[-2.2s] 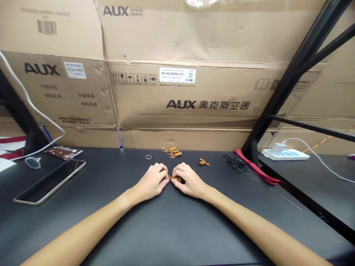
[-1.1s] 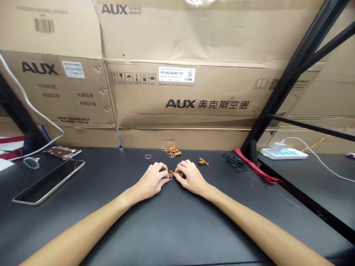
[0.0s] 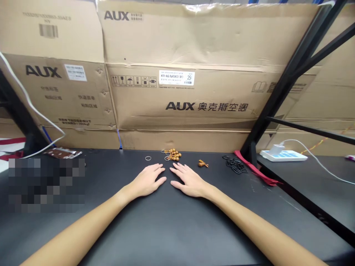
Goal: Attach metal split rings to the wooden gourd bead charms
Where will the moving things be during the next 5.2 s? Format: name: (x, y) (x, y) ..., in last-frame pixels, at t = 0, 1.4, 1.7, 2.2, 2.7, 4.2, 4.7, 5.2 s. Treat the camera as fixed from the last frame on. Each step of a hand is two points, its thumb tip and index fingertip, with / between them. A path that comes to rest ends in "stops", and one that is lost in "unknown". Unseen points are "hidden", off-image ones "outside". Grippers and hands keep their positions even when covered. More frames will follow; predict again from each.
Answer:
wooden gourd bead charm: (202, 164) (202, 164) (202, 164) (189, 168) (172, 172) (176, 177) stops
metal split ring: (148, 158) (148, 158) (148, 158) (149, 160) (168, 178) (166, 179) (165, 177) (169, 179)
left hand: (165, 178)/(166, 170) (165, 179)/(165, 169) (165, 179)/(166, 170) (156, 168)/(152, 161) (165, 178)/(170, 178) (165, 181)/(167, 182) (164, 177)/(164, 182) (169, 181)/(168, 184)
right hand: (172, 183)/(170, 169) (176, 178)/(169, 173) (176, 176)/(172, 178) (182, 168)/(190, 159) (178, 174)/(172, 172) (177, 176)/(173, 176) (176, 178)/(177, 180) (175, 178)/(176, 181)

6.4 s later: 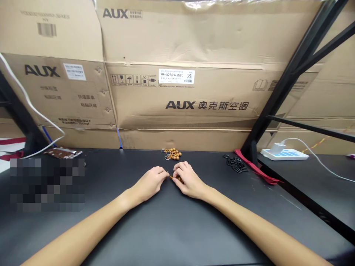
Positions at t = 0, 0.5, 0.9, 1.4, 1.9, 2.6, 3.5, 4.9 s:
left hand: (165, 176)/(169, 179) (166, 177)/(168, 178) (166, 175)/(167, 179) (168, 176)/(168, 180) (170, 177)/(169, 180) (171, 181)/(169, 183) (168, 180)/(168, 183) (170, 183)/(169, 183)

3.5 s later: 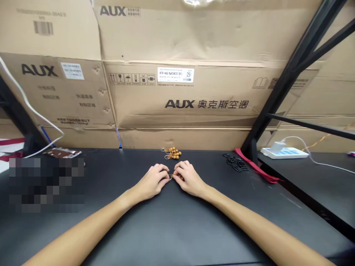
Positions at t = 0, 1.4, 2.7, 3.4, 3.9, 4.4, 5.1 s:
wooden gourd bead charm: (176, 177) (174, 172) (173, 158) stops
metal split ring: (170, 177) (170, 178) (166, 159) stops
left hand: (168, 179)/(168, 183) (170, 183)/(169, 182) (160, 174)/(159, 163) unknown
right hand: (174, 176)/(176, 179) (175, 176)/(178, 179) (182, 171)/(186, 159) unknown

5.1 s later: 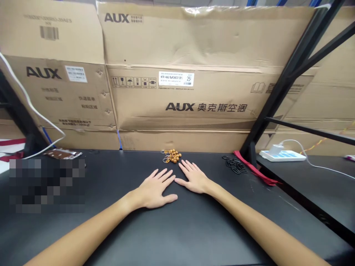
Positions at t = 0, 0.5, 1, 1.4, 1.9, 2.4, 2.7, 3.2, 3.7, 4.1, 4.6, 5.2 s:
wooden gourd bead charm: (174, 160) (174, 160) (174, 160) (173, 168) (173, 175) (179, 176) (180, 178) (180, 177) (179, 176) (180, 175) (185, 169) (185, 164)
metal split ring: (166, 160) (166, 160) (166, 160) (172, 176) (170, 178) (172, 178) (172, 177) (172, 176) (173, 176) (170, 179) (156, 165) (156, 165)
right hand: (176, 179)/(179, 163) (176, 178)/(179, 163) (176, 179)/(179, 163) (177, 176)/(172, 170) (177, 178)/(171, 172) (177, 177)/(177, 180) (176, 177)/(177, 180) (176, 176)/(177, 180) (177, 175)/(178, 178) (178, 174)/(178, 175) (183, 169)/(184, 167) (186, 167)/(184, 167)

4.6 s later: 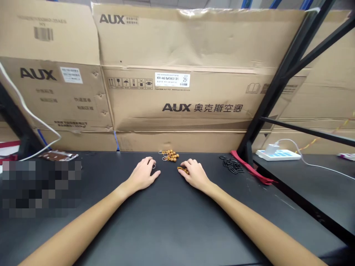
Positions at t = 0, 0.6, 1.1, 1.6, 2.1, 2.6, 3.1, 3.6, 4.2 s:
wooden gourd bead charm: (172, 159) (172, 160) (176, 176) (180, 178) (181, 179) (180, 177) (182, 176) (182, 176) (183, 171)
metal split ring: (165, 159) (165, 163) (172, 179) (172, 178) (171, 177) (171, 177) (171, 176) (172, 177) (159, 171)
left hand: (160, 171)/(157, 166) (166, 172)/(166, 167) (170, 179)/(172, 182) (172, 179)/(173, 182) (173, 179)/(171, 182) (171, 178)/(172, 181) (172, 178)/(172, 182) (171, 178)/(172, 181) (164, 173)/(159, 175)
right hand: (180, 170)/(182, 168) (184, 167)/(182, 168) (177, 175)/(174, 175) (174, 177)/(175, 179) (175, 179)/(174, 180) (175, 177)/(175, 180) (176, 175)/(176, 177) (177, 174)/(177, 176) (180, 172)/(180, 168)

